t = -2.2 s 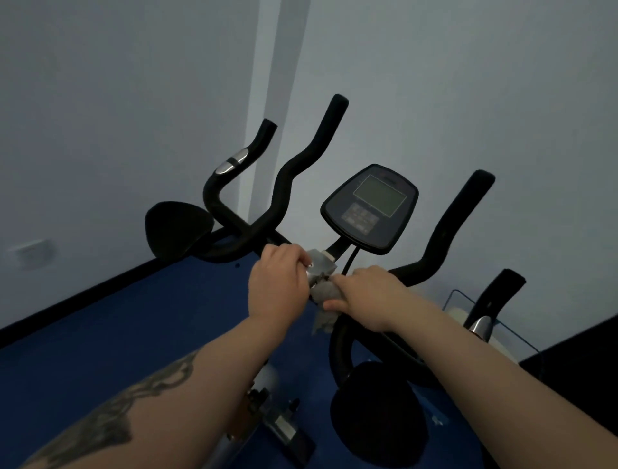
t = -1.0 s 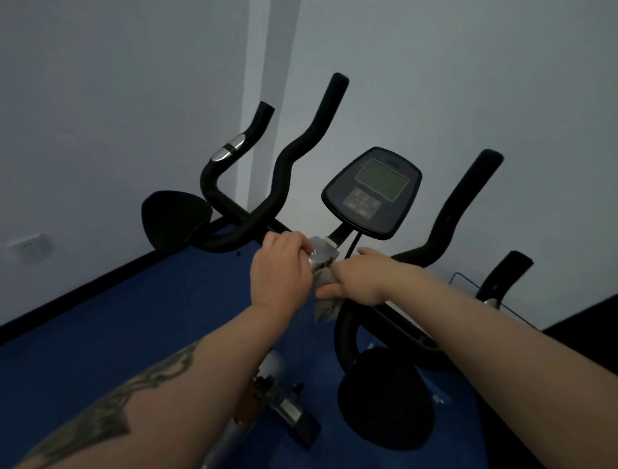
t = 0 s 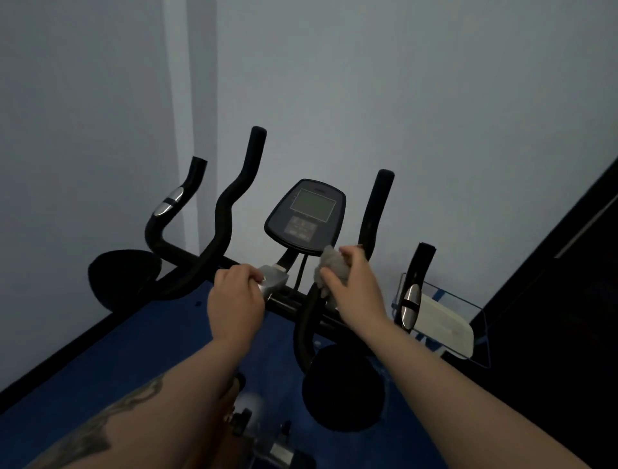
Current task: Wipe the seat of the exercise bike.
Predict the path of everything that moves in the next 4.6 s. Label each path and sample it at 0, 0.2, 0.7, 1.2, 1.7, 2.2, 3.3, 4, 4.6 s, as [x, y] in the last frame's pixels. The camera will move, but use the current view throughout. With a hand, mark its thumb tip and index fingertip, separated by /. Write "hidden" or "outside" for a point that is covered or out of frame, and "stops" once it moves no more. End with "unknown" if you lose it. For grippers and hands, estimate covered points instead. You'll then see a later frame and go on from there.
grey cleaning cloth: [331, 271] [326, 289] [375, 284] [379, 222] [348, 259] [326, 287] [361, 254] [368, 235] [397, 208]
left hand: [247, 282]/[260, 281] [246, 282]/[260, 281] [323, 264]/[340, 257] [315, 268]/[316, 263] [328, 309]/[307, 280] [318, 323]/[299, 312] [330, 273]/[339, 261] [331, 271]/[342, 260] [368, 214]/[377, 208]
right hand: [322, 265]/[334, 250] [316, 296]/[321, 290] [369, 274]/[374, 268] [378, 226]/[374, 211] [349, 277]/[341, 264] [325, 286]/[308, 286] [364, 263]/[350, 259] [379, 230]/[369, 237] [407, 196]/[400, 195]

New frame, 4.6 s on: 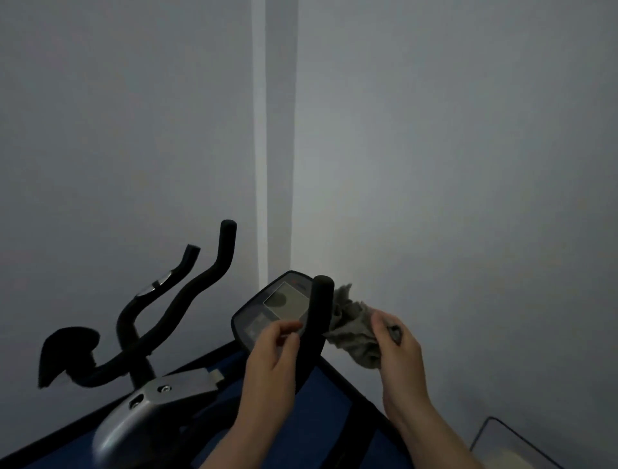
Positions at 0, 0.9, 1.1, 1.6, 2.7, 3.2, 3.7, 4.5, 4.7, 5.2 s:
grey cleaning cloth: [354, 329] [323, 348] [328, 326] [328, 328] [347, 308] [299, 326] [304, 328] [298, 336] [298, 331] [290, 358]
left hand: [293, 333]/[306, 327] [277, 358]/[280, 382] [286, 350]/[282, 384] [213, 460]/[224, 419] [245, 391]/[239, 401] [249, 398]/[251, 391] [247, 399]/[252, 387] [246, 398]/[253, 385] [245, 397]/[250, 387] [251, 389]/[251, 397]
right hand: [372, 313]/[364, 310] [321, 346]/[318, 315] [332, 314]/[329, 286] [329, 320]/[329, 292] [335, 314]/[346, 274] [295, 301]/[301, 271] [301, 319]/[299, 301] [291, 326]/[294, 305] [299, 340]/[297, 307] [292, 345]/[284, 330]

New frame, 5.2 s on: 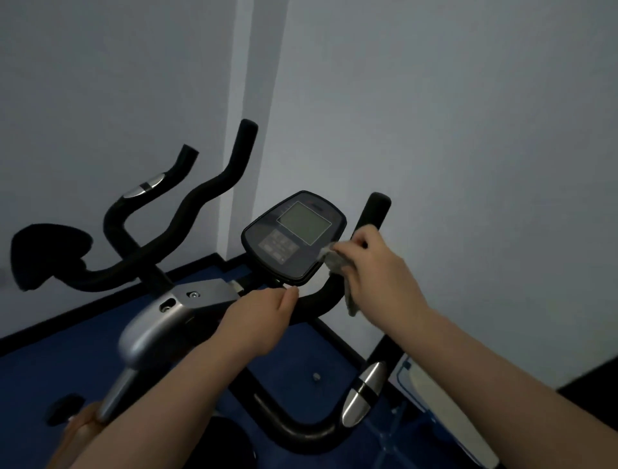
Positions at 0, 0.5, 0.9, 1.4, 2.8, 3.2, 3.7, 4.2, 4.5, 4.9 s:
grey cleaning cloth: [339, 269] [338, 279] [330, 286] [339, 277] [247, 341] [240, 357] [252, 407] [270, 416] [245, 393] [247, 394]
left hand: [289, 296]/[285, 304] [282, 298]/[275, 325] [281, 297]/[274, 326] [279, 298]/[276, 321] [180, 385]/[202, 377] [176, 396]/[191, 391] [202, 426]/[163, 394] [211, 428]/[209, 396] [216, 415]/[214, 409] [210, 407]/[215, 420]
right hand: [343, 257]/[332, 243] [344, 266]/[341, 248] [332, 281]/[335, 259] [332, 258]/[338, 252] [234, 337]/[232, 311] [241, 379]/[224, 355] [243, 413]/[225, 395] [268, 426]/[248, 406] [239, 408]/[230, 387] [257, 411]/[235, 385]

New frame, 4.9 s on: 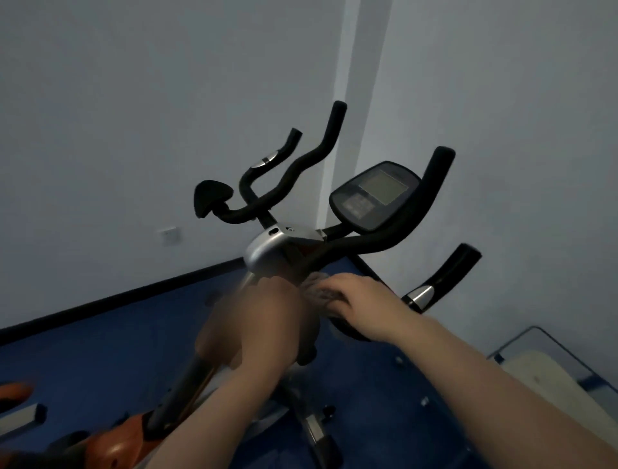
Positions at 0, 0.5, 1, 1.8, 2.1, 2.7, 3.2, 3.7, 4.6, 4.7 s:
grey cleaning cloth: [319, 290] [341, 315] [347, 315] [403, 291] [397, 301] [373, 316] [328, 299] [328, 297] [297, 267] [301, 267]
left hand: [293, 286]/[295, 295] [290, 289]/[293, 296] [293, 289]/[294, 296] [300, 294]/[304, 295] [355, 294]/[367, 283] [307, 296]/[332, 293] [291, 297]/[285, 289] [291, 294]/[280, 296] [256, 278]/[271, 294] [254, 279]/[270, 295]
right hand: [324, 301]/[311, 284] [339, 323]/[330, 290] [345, 325]/[346, 297] [417, 310]/[405, 290] [410, 326]/[401, 300] [376, 331]/[364, 308] [320, 296]/[324, 283] [319, 293]/[341, 298] [293, 274]/[297, 258] [298, 271]/[296, 255]

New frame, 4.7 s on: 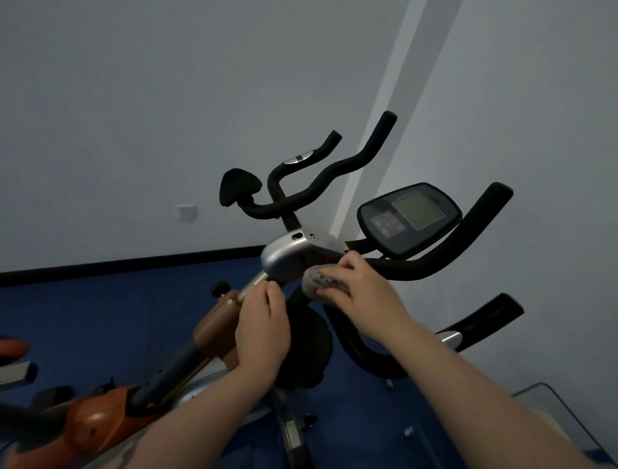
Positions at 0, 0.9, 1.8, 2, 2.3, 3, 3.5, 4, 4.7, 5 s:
grey cleaning cloth: [322, 281] [324, 355] outside outside outside outside outside outside outside outside
left hand: [271, 285]/[284, 304] [269, 295]/[280, 321] outside outside outside outside outside/[214, 447] outside outside outside
right hand: [318, 286]/[317, 267] [323, 334]/[325, 346] outside outside outside outside outside outside outside outside

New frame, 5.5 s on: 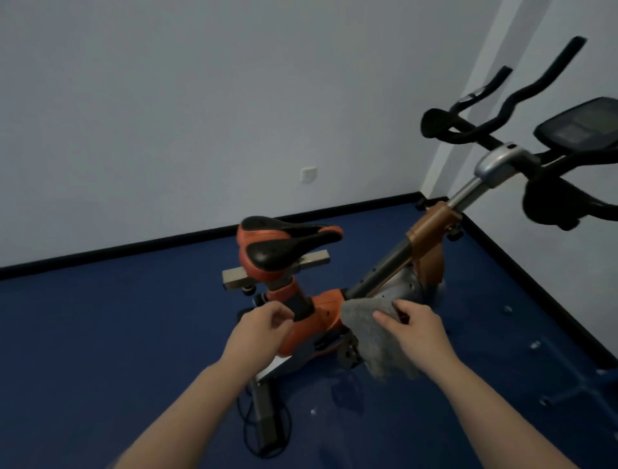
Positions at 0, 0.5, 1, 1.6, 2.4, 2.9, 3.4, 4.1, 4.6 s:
grey cleaning cloth: [374, 335] [336, 302] [286, 258] [268, 246] [271, 243] [276, 241] [265, 260] [283, 258] [299, 252]
left hand: [291, 318]/[294, 316] [268, 295]/[272, 292] [246, 245]/[250, 235] [233, 246]/[253, 242] [229, 250]/[251, 242] [231, 251]/[249, 245] [230, 250]/[248, 244] [253, 243]/[263, 239] [263, 237]/[267, 234]
right hand: [374, 311]/[374, 314] [330, 281]/[329, 280] [283, 240]/[288, 237] [262, 237]/[270, 240] [268, 236]/[278, 238] [278, 233]/[288, 238] [264, 256]/[269, 255] [282, 246]/[302, 254] [297, 238]/[317, 252]

